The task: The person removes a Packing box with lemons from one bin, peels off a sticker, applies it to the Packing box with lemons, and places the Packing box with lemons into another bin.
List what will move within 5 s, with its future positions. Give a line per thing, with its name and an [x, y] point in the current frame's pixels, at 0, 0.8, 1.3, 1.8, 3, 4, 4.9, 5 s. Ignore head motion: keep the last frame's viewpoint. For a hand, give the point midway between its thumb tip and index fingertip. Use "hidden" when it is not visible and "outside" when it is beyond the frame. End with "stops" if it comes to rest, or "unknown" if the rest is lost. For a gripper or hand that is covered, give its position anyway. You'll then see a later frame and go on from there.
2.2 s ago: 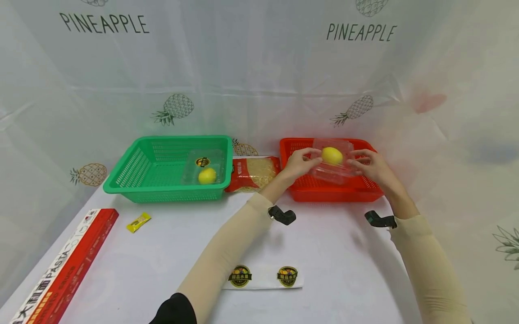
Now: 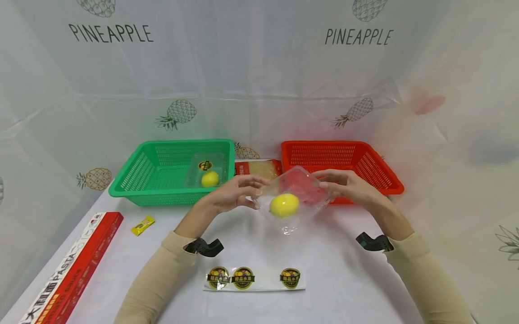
clear plastic box with a lemon: [292, 198] [272, 215] [266, 217] [260, 213] [256, 224] stops
left hand: [265, 190] [245, 196] [235, 195] [231, 200] [231, 212] [232, 212] [257, 266] [259, 274]
right hand: [321, 183] [300, 198] [294, 204] [291, 205] [283, 218] [291, 224] [293, 271] [292, 274]

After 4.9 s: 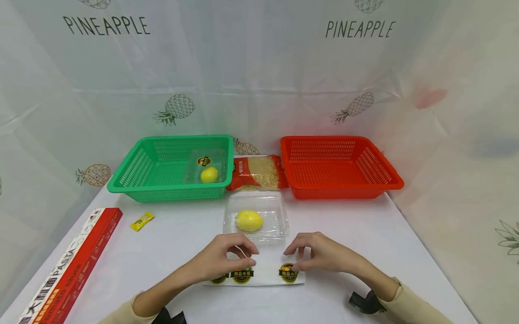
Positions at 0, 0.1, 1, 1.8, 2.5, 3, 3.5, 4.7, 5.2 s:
round black and gold sticker: [288, 273] [288, 273] [288, 270] [284, 271] [292, 275] [291, 256] [280, 231] [256, 212] [255, 212]
left hand: [256, 262] [258, 270] [256, 285] [255, 285] [255, 286] [255, 283] [257, 263] [250, 214] [249, 215]
right hand: [292, 267] [291, 270] [293, 274] [295, 275] [298, 275] [298, 257] [288, 237] [264, 214] [262, 214]

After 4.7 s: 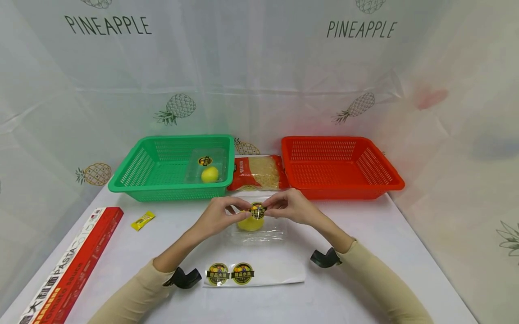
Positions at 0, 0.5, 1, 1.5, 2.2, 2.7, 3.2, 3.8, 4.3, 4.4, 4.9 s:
left hand: [251, 214] [250, 215] [252, 215] [253, 215] [250, 214] [248, 214] [247, 211] [240, 204] [235, 208] stops
right hand: [265, 214] [263, 214] [263, 215] [262, 214] [263, 216] [266, 217] [265, 216] [281, 216] [286, 224] [285, 220] [285, 199]

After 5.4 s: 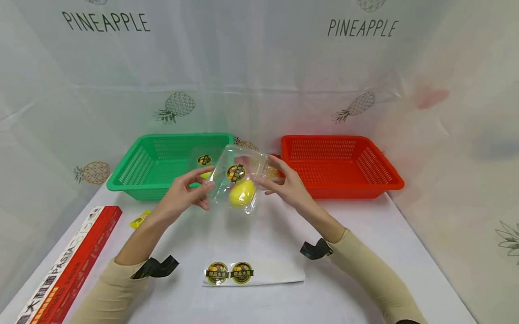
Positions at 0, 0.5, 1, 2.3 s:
clear plastic box with a lemon: [238, 179] [201, 161] [176, 156] [168, 165]
round black and gold sticker: [236, 173] [199, 152] [173, 146] [166, 158]
left hand: [212, 177] [174, 160] [149, 157] [140, 162]
right hand: [264, 169] [223, 163] [193, 162] [173, 174]

